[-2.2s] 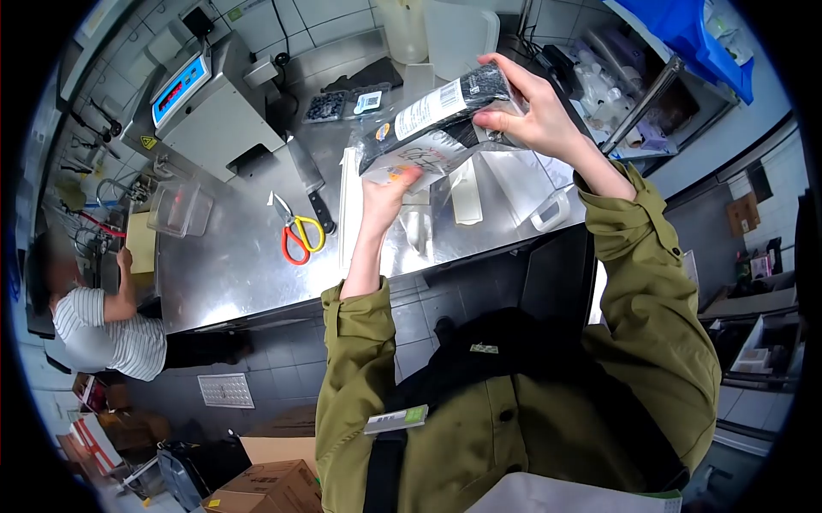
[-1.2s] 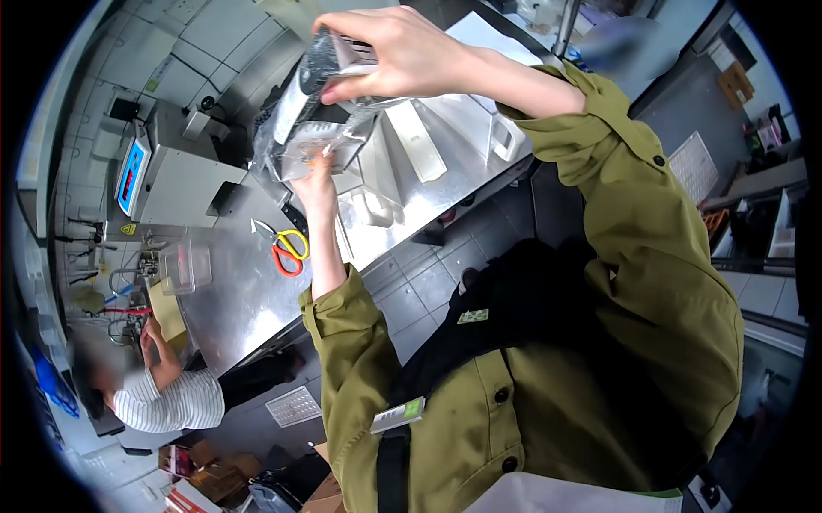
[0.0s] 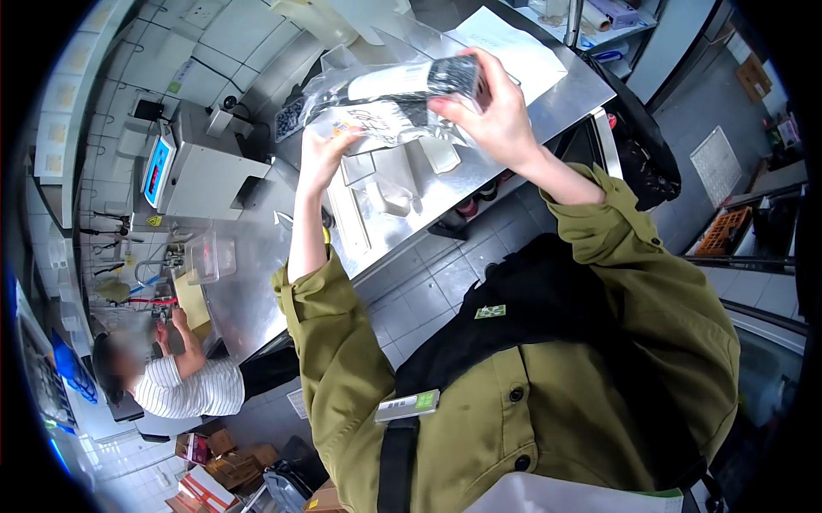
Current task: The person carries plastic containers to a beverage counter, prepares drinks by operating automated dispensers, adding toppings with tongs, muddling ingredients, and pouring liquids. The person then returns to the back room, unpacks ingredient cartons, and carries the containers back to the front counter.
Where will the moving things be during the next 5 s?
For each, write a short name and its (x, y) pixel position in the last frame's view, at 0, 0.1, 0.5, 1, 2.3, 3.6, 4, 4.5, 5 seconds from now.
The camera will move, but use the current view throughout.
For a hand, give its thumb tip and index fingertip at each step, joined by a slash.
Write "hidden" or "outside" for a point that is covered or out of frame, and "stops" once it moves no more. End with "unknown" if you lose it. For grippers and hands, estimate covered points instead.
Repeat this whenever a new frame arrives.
dark plastic ingredient bag with white label: (392, 100) (405, 106) (435, 128) (551, 230) hidden hidden hidden hidden hidden
clear rectangular container with white handle: (381, 169) (381, 169) (381, 169) (381, 169) (381, 169) (302, 340) (243, 455) (198, 444) (180, 440)
clear rectangular container with white handle and droplets: (424, 46) (424, 46) (424, 46) (424, 46) (424, 46) (362, 146) (226, 361) (184, 408) (167, 415)
stainless steel refrigerator door: (593, 151) (593, 151) (593, 151) (612, 202) (609, 184) (480, 339) hidden hidden hidden
left hand: (360, 131)/(355, 120) (368, 129)/(362, 110) (401, 136)/(385, 94) (539, 235)/(538, 198) (558, 186)/(551, 179) (337, 396)/(356, 386) (276, 476)/(284, 470) (218, 462)/(223, 457) (192, 449)/(194, 445)
right hand: (433, 106)/(456, 58) (451, 116)/(477, 71) (480, 170)/(495, 141) (576, 263)/(578, 243) (624, 229)/(637, 200) (502, 81)/(527, 104) (260, 309)/(280, 312) (194, 388)/(202, 388) (169, 399)/(176, 401)

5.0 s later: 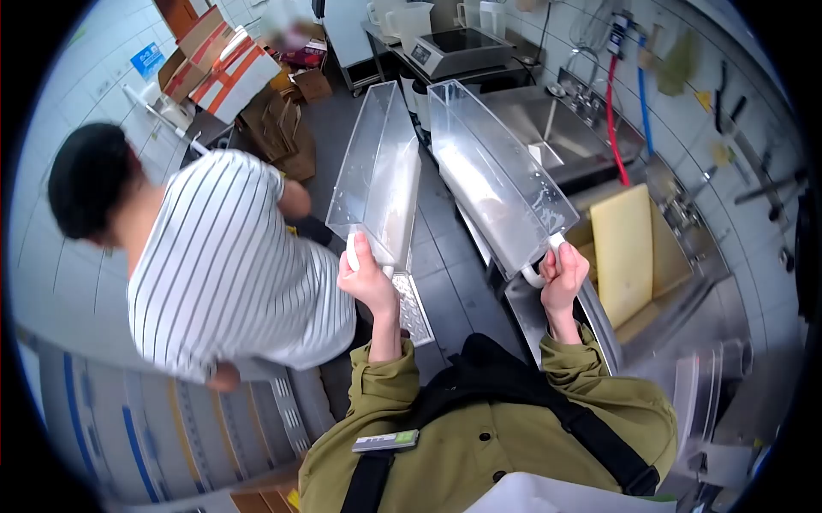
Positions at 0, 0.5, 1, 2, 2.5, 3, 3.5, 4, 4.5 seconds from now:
clear rectangular container with white handle: (378, 176) (318, 59) (302, 27) (254, 38) (216, 64) (176, 97) (143, 139) (123, 177) (105, 221)
clear rectangular container with white handle and droplets: (496, 180) (385, 56) (343, 28) (272, 36) (228, 60) (182, 93) (145, 135) (120, 177) (100, 225)
left hand: (356, 237)/(370, 248) (310, 78)/(317, 84) (293, 37)/(298, 40) (257, 40)/(260, 41) (220, 64)/(223, 64) (181, 94)/(183, 93) (150, 130)/(151, 130) (127, 164)/(130, 163) (107, 206)/(109, 206)
right hand: (565, 243)/(551, 267) (410, 53)/(407, 64) (353, 20)/(351, 27) (283, 24)/(284, 27) (239, 48)/(241, 50) (191, 81)/(192, 83) (152, 122)/(154, 123) (123, 167)/(126, 166) (102, 215)/(105, 213)

